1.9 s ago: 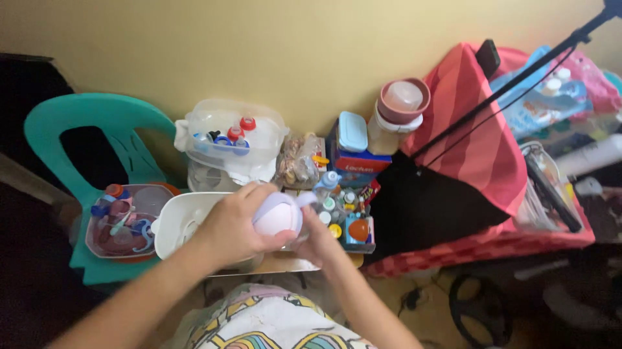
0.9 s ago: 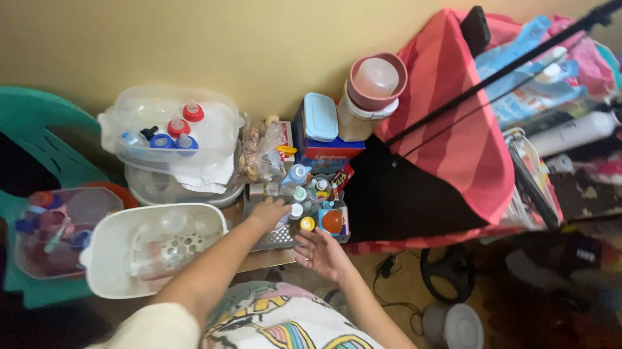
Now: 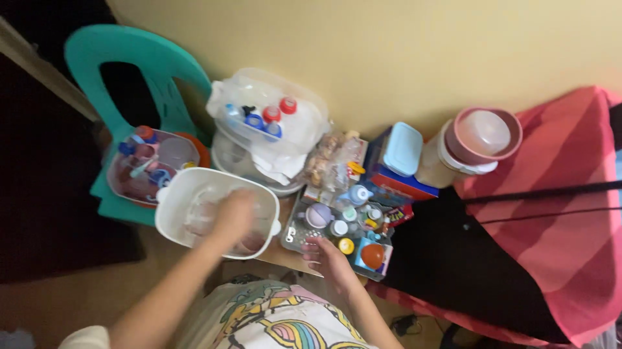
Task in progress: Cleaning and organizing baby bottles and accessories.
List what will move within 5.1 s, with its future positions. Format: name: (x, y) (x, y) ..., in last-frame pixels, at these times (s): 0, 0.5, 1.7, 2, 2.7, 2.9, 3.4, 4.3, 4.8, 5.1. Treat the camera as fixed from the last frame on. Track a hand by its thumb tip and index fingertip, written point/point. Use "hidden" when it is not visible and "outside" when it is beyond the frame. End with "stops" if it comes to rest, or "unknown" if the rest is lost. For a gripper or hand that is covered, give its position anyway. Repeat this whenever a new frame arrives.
clear sippy cup body: hidden (239, 212) (242, 217) (253, 219) (246, 224) (243, 216) (254, 206) (282, 220) (261, 207) (262, 213)
pink handle ring: (202, 228) hidden (179, 224) (150, 204) (234, 220) (223, 209) (235, 198) (269, 215) (249, 203) (253, 210)
clear straw with white weight: hidden hidden hidden hidden hidden hidden hidden hidden (217, 194) (237, 201)
left hand: (250, 204)/(249, 203) (204, 242)/(207, 203) (228, 197)/(224, 182) (153, 166)/(179, 162) (227, 200)/(236, 195) (224, 203)/(226, 175) (230, 216)/(238, 156) (197, 234)/(211, 218) (215, 178)/(220, 164) (231, 171)/(237, 158)
right hand: (321, 239)/(308, 240) (271, 214)/(264, 214) (245, 211)/(243, 205) (266, 220)/(251, 200) (270, 218)/(247, 199) (260, 215)/(232, 200) (263, 209)/(245, 189) (295, 219)/(267, 197) (280, 205)/(243, 188) (280, 213)/(246, 195)

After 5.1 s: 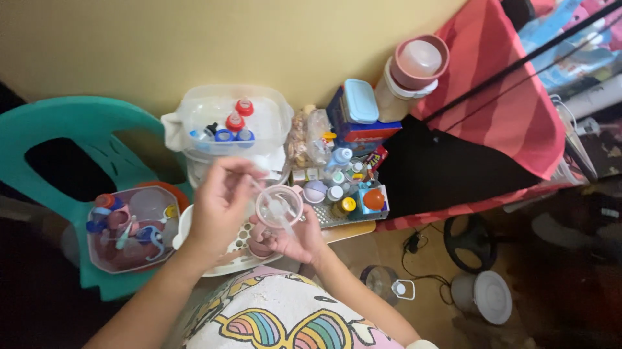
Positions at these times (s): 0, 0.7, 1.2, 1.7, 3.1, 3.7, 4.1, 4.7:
clear sippy cup body: (279, 209) (303, 200) (318, 189) (325, 187) (303, 184) (308, 186) (308, 193) (267, 192)
pink handle ring: (279, 207) (303, 197) (318, 185) (324, 184) (305, 170) (305, 175) (309, 178) (267, 171)
pink sippy cup lid: (259, 247) (259, 247) (258, 247) (257, 247) (299, 166) (299, 173) (304, 180) (252, 177)
clear straw with white weight: (270, 202) (292, 168) (328, 192) (326, 190) (310, 193) (315, 193) (300, 194) (276, 197)
left hand: (253, 180)/(252, 167) (273, 170)/(281, 157) (318, 200)/(325, 188) (266, 259)/(258, 253) (309, 170)/(269, 155) (305, 166)/(272, 156) (312, 217)/(318, 148) (275, 208)/(240, 141)
right hand: (298, 199)/(262, 200) (322, 187)/(285, 193) (329, 179)/(301, 189) (341, 170)/(309, 178) (327, 161)/(291, 162) (330, 163)/(296, 158) (323, 163)/(287, 165) (283, 161)/(248, 166)

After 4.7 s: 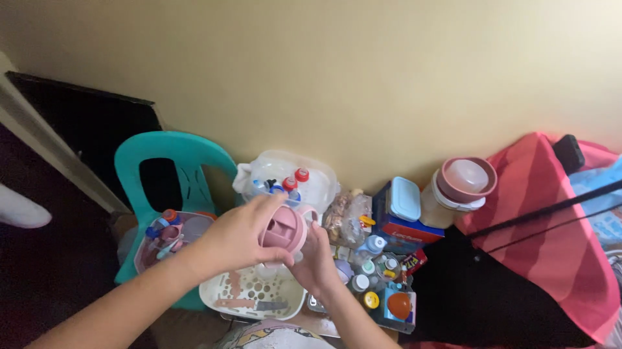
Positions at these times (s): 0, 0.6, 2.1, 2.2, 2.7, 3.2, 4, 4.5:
clear sippy cup body: (291, 247) (283, 243) hidden hidden hidden hidden (345, 287) (345, 287)
pink handle ring: (296, 229) (289, 224) hidden hidden hidden hidden (345, 285) (345, 285)
pink sippy cup lid: (282, 229) (270, 217) (345, 289) stops
clear straw with white weight: (296, 255) (275, 254) hidden hidden hidden hidden hidden hidden
white perforated sterilizer basket: (255, 286) (255, 286) (255, 286) (255, 286) (255, 286) (255, 286) (256, 269) (261, 270)
left hand: (292, 263)/(283, 196) (274, 239)/(259, 191) (342, 306)/(353, 287) (346, 296)/(350, 286) (343, 296)/(348, 285) (381, 271)/(392, 236) (230, 263)/(229, 237) (229, 265)/(240, 254)
right hand: (313, 223)/(283, 219) (303, 231)/(281, 219) (377, 296)/(360, 301) (379, 296)/(363, 300) (392, 295)/(378, 300) (466, 201)/(505, 188) (296, 259)/(317, 230) (276, 278)/(285, 255)

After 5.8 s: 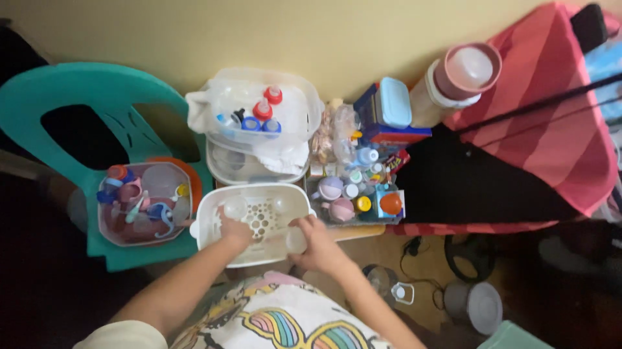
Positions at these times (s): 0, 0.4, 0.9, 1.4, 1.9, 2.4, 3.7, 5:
knife with pink handle: (262, 237) (233, 223) (188, 216) (155, 223) (198, 211) (252, 213) (275, 206) (274, 222)
pink knife sheath: (223, 214) (223, 214) (223, 214) (221, 222) (283, 211) (323, 215) (349, 210) (348, 233)
clear baby bottle: (295, 239) (288, 233) (280, 227) (280, 227) hidden hidden hidden hidden
left hand: (245, 238)/(246, 236) (224, 226)/(223, 226) (163, 242)/(167, 226) (138, 248)/(135, 235) (191, 213)/(182, 209) (236, 219)/(239, 211) (253, 222)/(265, 212) (295, 224)/(271, 209)
right hand: (292, 257)/(291, 225) (300, 244)/(284, 220) (233, 238)/(224, 232) (240, 232)/(232, 217) (300, 213)/(291, 206) (332, 204)/(319, 208) (352, 207)/(331, 203) (340, 217)/(327, 223)

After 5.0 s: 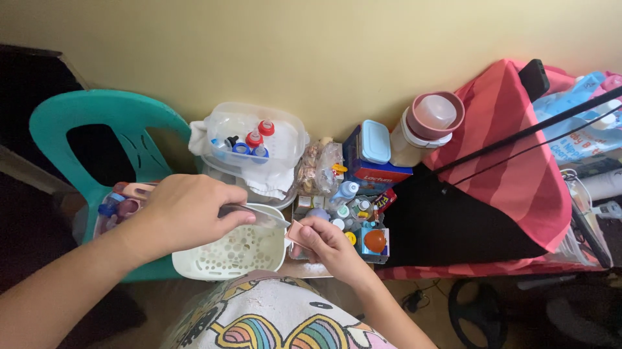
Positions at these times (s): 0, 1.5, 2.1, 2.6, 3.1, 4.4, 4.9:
white perforated sterilizer basket: (231, 245) (231, 245) (231, 245) (231, 245) (243, 229) (238, 223) (236, 234)
knife with pink handle: (228, 207) (324, 226) (365, 139) (376, 144) (371, 146) stops
pink knife sheath: (299, 234) (338, 238) (374, 129) (383, 132) stops
left hand: (255, 222)/(239, 210) (316, 201)/(296, 207) (343, 148)/(340, 150) (361, 154)/(343, 142) (219, 227)/(207, 214) (201, 241)/(203, 232) (201, 250)/(202, 249)
right hand: (305, 229)/(293, 235) (332, 231)/(320, 236) (389, 198)/(402, 175) (357, 194)/(366, 169) (290, 222)/(288, 195) (255, 233)/(246, 226) (241, 260)/(246, 240)

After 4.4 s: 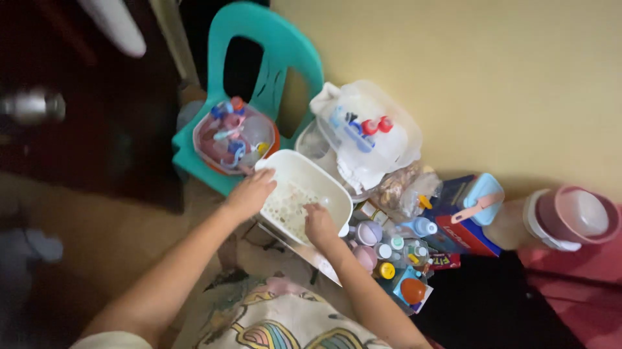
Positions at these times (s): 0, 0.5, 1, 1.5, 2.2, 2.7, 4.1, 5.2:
white perforated sterilizer basket: (302, 198) (295, 206) (287, 205) stops
clear baby bottle: hidden hidden (301, 200) (362, 223) (360, 194) (353, 186) (365, 211) (383, 215)
red bottle collar with nipple: (369, 127) (369, 127) (369, 127) (364, 122) (345, 174) (351, 158) (362, 184) (407, 177)
left hand: (267, 192)/(272, 186) (262, 199)/(263, 199) (291, 216)/(304, 186) (377, 132)/(364, 120) (351, 176)/(345, 171) (355, 160)/(364, 143) (362, 192)/(367, 179) (294, 219)/(291, 215)
right hand: (309, 217)/(304, 206) (280, 231)/(294, 217) (295, 205)/(314, 196) (355, 222)/(363, 207) (348, 207)/(368, 182) (335, 196)/(356, 180) (345, 219)/(364, 199) (391, 208)/(377, 194)

